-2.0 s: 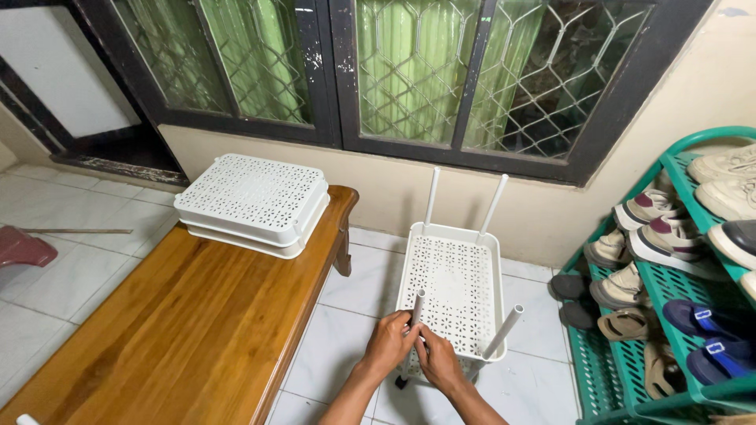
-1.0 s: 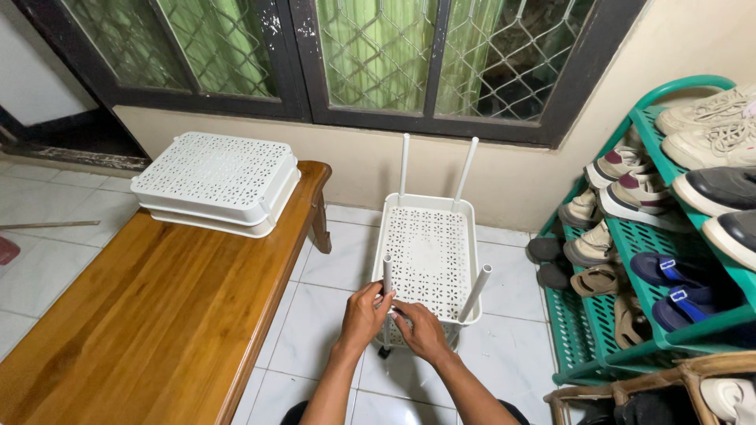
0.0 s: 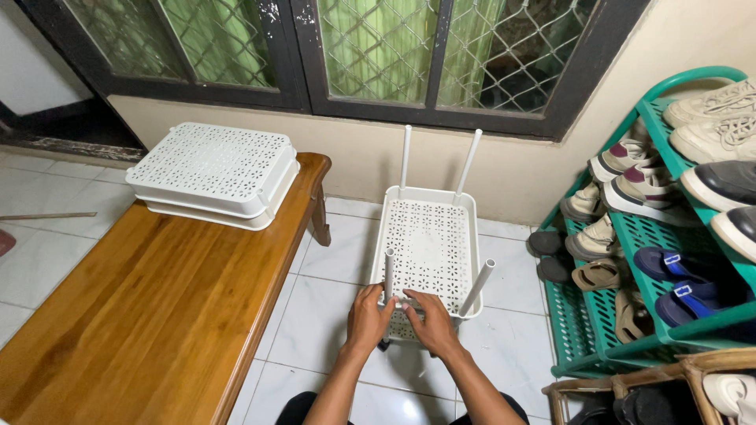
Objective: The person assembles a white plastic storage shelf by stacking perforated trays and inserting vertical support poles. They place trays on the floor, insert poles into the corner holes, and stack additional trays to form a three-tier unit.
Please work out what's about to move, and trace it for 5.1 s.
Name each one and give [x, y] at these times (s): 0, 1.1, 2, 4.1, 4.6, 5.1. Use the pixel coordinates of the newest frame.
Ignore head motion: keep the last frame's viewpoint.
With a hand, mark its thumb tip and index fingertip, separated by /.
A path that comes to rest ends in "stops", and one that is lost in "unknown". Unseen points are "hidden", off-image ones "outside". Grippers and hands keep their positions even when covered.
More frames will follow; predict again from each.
left hand: [394, 298]/[387, 287] [393, 306]/[371, 291] [363, 265]/[354, 251] unknown
right hand: [407, 307]/[408, 292] [504, 288]/[504, 288] [418, 313]/[418, 307] [455, 299]/[464, 293] stops

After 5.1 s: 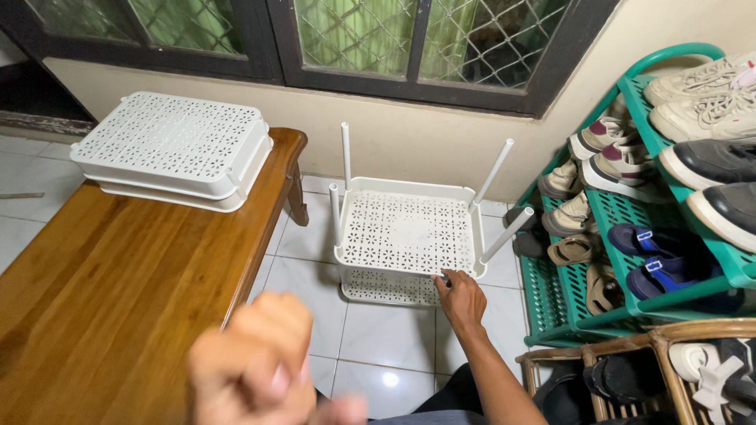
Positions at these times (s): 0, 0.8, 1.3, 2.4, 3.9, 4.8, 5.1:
left hand: [362, 352]/[308, 343] [353, 203]/[343, 208] [348, 203]/[345, 216] [350, 209]/[339, 215] [341, 246]/[336, 240] stops
right hand: [435, 280]/[444, 274] [432, 280]/[442, 276] [431, 279]/[441, 274] [453, 271]/[466, 262] [495, 207]/[497, 227] [491, 210]/[491, 225] [504, 208]/[493, 230]

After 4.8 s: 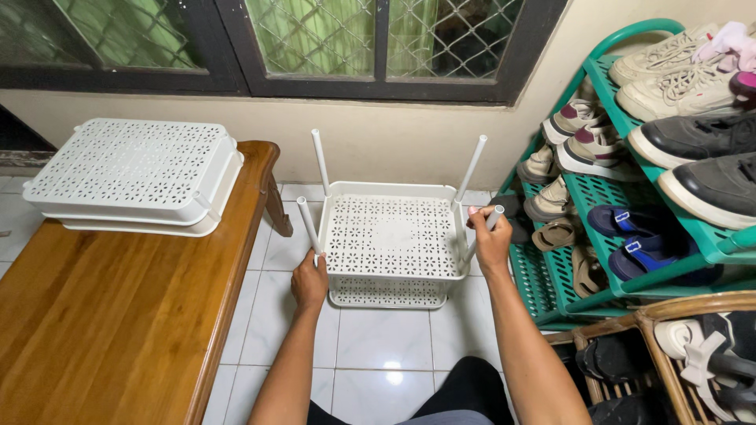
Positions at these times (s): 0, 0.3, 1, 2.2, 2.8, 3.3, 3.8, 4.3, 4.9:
left hand: [323, 257]/[318, 248] [324, 256]/[318, 248] [324, 253]/[320, 248] [323, 254]/[317, 247] [323, 254]/[316, 247] [312, 243]/[302, 226] [338, 166]/[317, 125] [345, 183]/[321, 127] [204, 195]/[200, 207]
right hand: [474, 209]/[475, 223] [487, 205]/[477, 228] [492, 143]/[500, 125] [484, 144]/[480, 130] [480, 145]/[482, 132] [474, 173]/[485, 154] [456, 192]/[476, 174] [457, 192]/[478, 175] [412, 273]/[417, 259]

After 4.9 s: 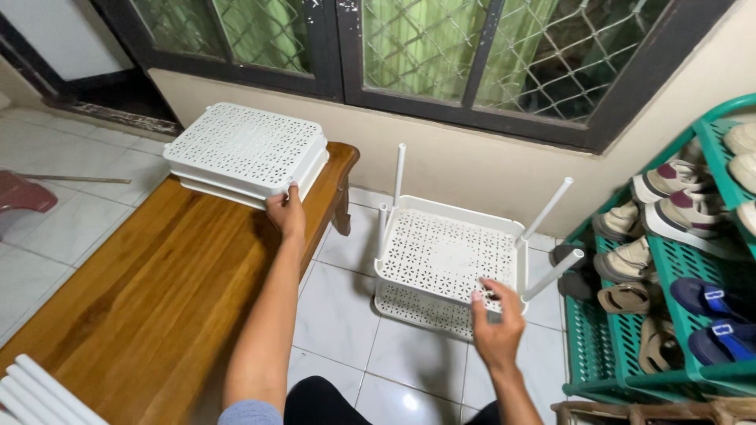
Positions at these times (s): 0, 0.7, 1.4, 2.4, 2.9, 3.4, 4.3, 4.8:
white perforated tray: [244, 144] [243, 144] [232, 162] [215, 175] [205, 163] [215, 169] [239, 173] [304, 168]
left hand: [297, 181]/[290, 191] [273, 180]/[274, 188] [252, 222]/[252, 223] [241, 237]/[210, 233] [243, 229]/[201, 222] [234, 236]/[193, 232] [207, 223]/[203, 232] [247, 187]/[258, 188]
right hand: [475, 294]/[483, 281] [412, 341]/[413, 331] [372, 317]/[373, 306] [284, 214]/[293, 184] [279, 181]/[298, 165] [281, 190]/[306, 174] [294, 184]/[323, 185] [382, 177]/[382, 182]

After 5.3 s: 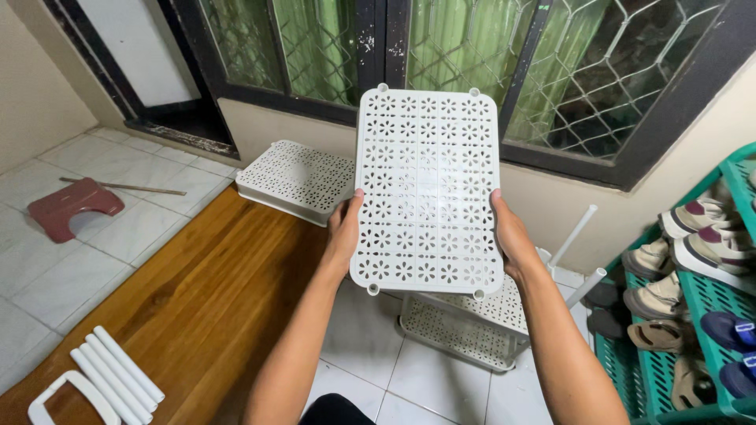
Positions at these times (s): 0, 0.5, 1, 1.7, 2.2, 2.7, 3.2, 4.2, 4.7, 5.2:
white perforated tray: [428, 190] [466, 192] [547, 144] [516, 177] [529, 200] [533, 202] [522, 200] [514, 205] stops
left hand: [358, 192]/[367, 197] [397, 195]/[381, 201] [426, 172]/[429, 165] [409, 205]/[417, 188] [409, 219]/[421, 202] [424, 200]/[430, 190] [430, 177]/[430, 185] [423, 193]/[429, 199] stops
right hand: [497, 194]/[474, 203] [540, 204]/[517, 208] [609, 193]/[617, 187] [543, 261]/[573, 246] [685, 255]/[643, 241] [670, 247]/[635, 248] [639, 213]/[621, 218] [620, 223]/[608, 220] [622, 227]/[610, 225] [619, 232]/[608, 227]

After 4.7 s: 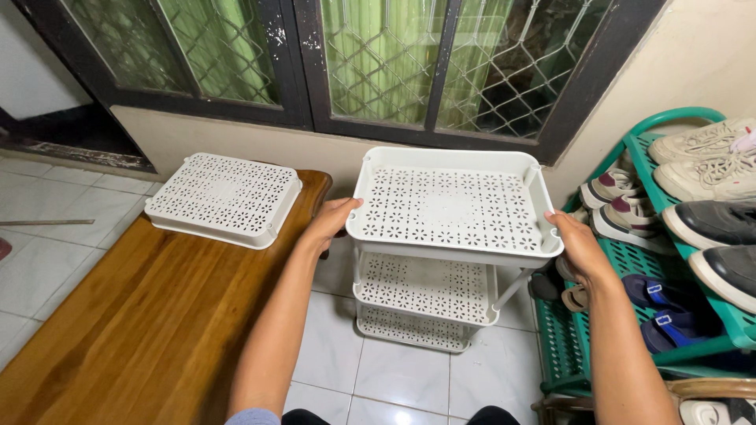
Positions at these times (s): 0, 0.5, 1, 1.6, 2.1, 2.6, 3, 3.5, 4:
right hand: [551, 215]/[540, 212] [549, 220]/[539, 213] [547, 225]/[545, 214] [545, 229]/[540, 221] [559, 237]/[541, 232] [569, 272]/[533, 251] [562, 272]/[530, 250] [562, 270]/[526, 248] [559, 261]/[530, 241]

